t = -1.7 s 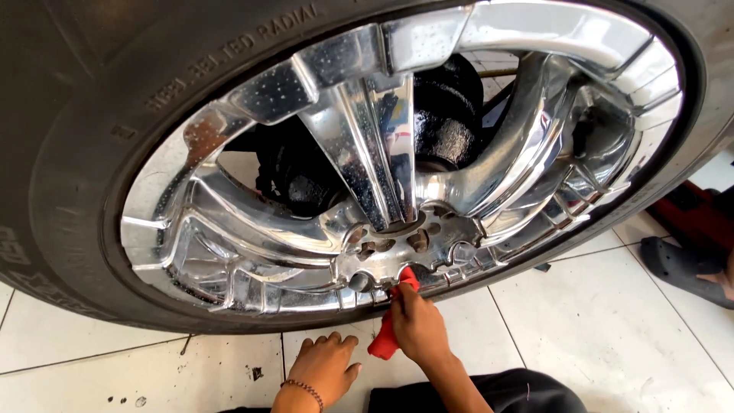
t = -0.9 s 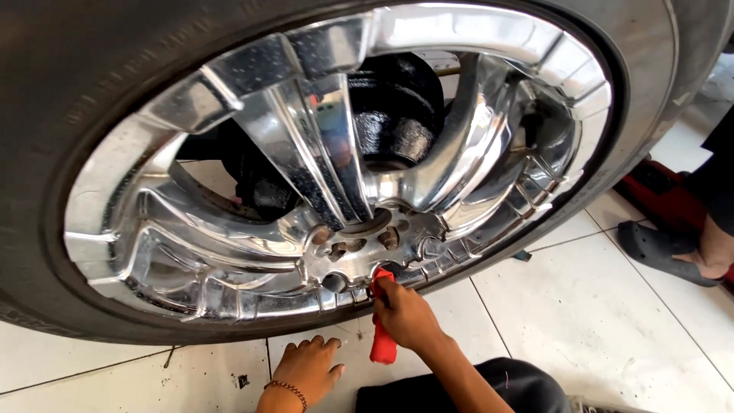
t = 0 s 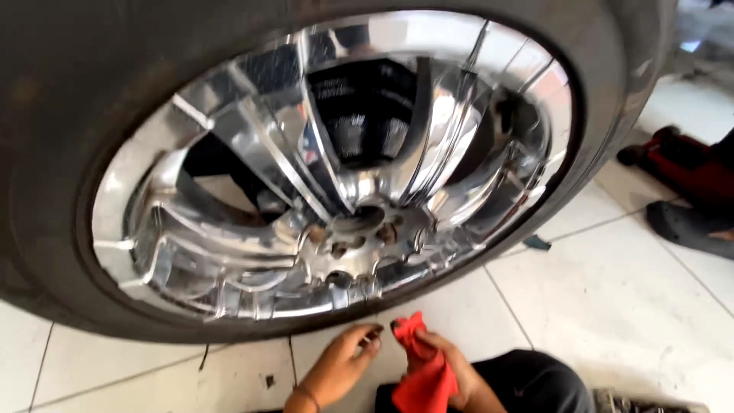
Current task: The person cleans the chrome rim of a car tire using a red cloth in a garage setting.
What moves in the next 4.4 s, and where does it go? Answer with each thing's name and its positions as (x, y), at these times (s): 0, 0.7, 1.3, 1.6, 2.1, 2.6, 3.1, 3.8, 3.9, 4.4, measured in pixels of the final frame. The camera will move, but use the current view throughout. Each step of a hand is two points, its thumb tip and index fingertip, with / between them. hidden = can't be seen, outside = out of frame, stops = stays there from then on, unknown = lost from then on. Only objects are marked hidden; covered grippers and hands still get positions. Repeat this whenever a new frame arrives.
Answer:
red cloth: (422, 367) (410, 347) (387, 338) (384, 337) (378, 343) (393, 350) (406, 352) (408, 352) (409, 350) (386, 326)
left hand: (378, 345)/(377, 332) (382, 328)/(388, 329) (350, 322)/(351, 290) (349, 328)/(347, 287) (354, 340)/(353, 283) (383, 365)/(380, 303) (382, 350)/(369, 291) (390, 343)/(393, 319) (393, 342)/(397, 322) (376, 331)/(382, 324)
right hand: (421, 330)/(404, 334) (435, 327)/(406, 330) (419, 339)/(405, 330) (419, 338)/(407, 332) (411, 354)/(397, 338) (402, 361)/(390, 332) (416, 335)/(402, 339) (416, 328)/(408, 334) (421, 327)/(411, 333) (380, 321)/(375, 323)

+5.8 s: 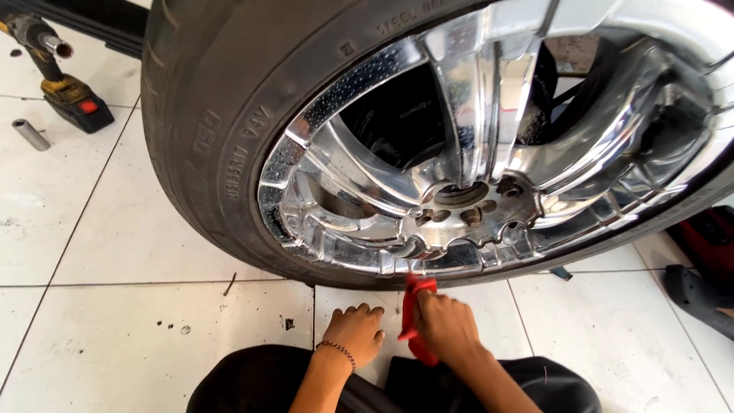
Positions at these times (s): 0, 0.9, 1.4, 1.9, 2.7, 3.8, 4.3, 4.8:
red cloth: (416, 318) (403, 293) (399, 299) (400, 298) (410, 313) (399, 303) (396, 300) (397, 284)
right hand: (416, 310)/(426, 311) (405, 286)/(411, 286) (406, 278)/(406, 276) (407, 277)/(407, 274) (412, 310)/(412, 310) (409, 295)/(408, 292) (404, 289)/(410, 290) (399, 289)/(402, 292)

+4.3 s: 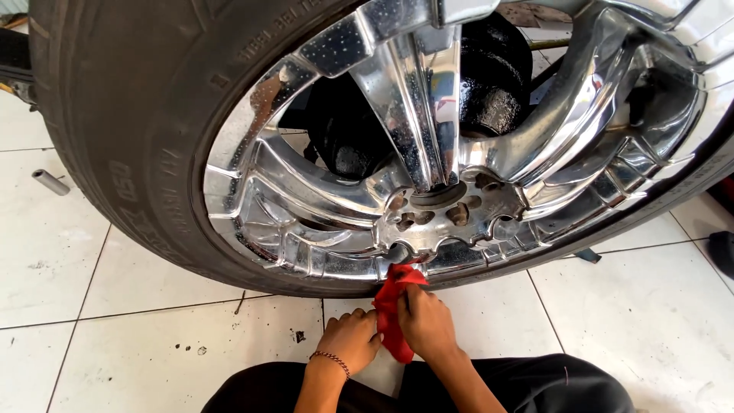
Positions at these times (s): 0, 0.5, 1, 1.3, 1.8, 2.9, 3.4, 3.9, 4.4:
red cloth: (393, 307) (392, 291) (399, 298) (395, 302) (436, 275) (430, 300) (428, 318) (412, 287) (497, 277)
right hand: (400, 295)/(407, 295) (395, 296)/(399, 299) (399, 291)/(405, 293) (403, 299)/(410, 299) (433, 290)/(443, 296) (442, 289)/(445, 287) (444, 307)/(448, 305) (428, 285)/(439, 292) (498, 284)/(509, 283)

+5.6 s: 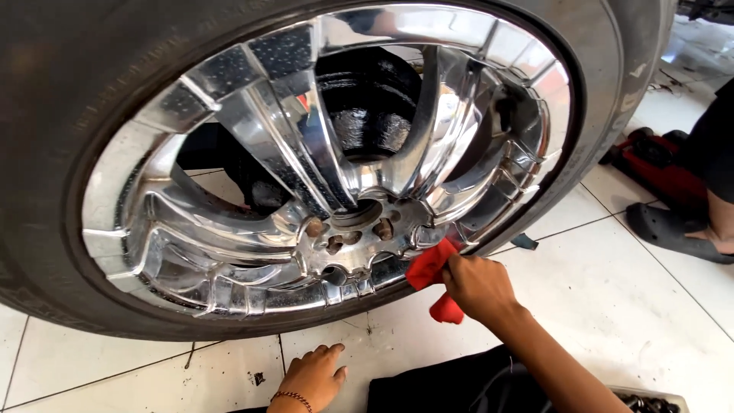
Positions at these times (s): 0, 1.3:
red cloth: (435, 275) (447, 283)
right hand: (447, 272)/(459, 275) (465, 270)/(474, 269)

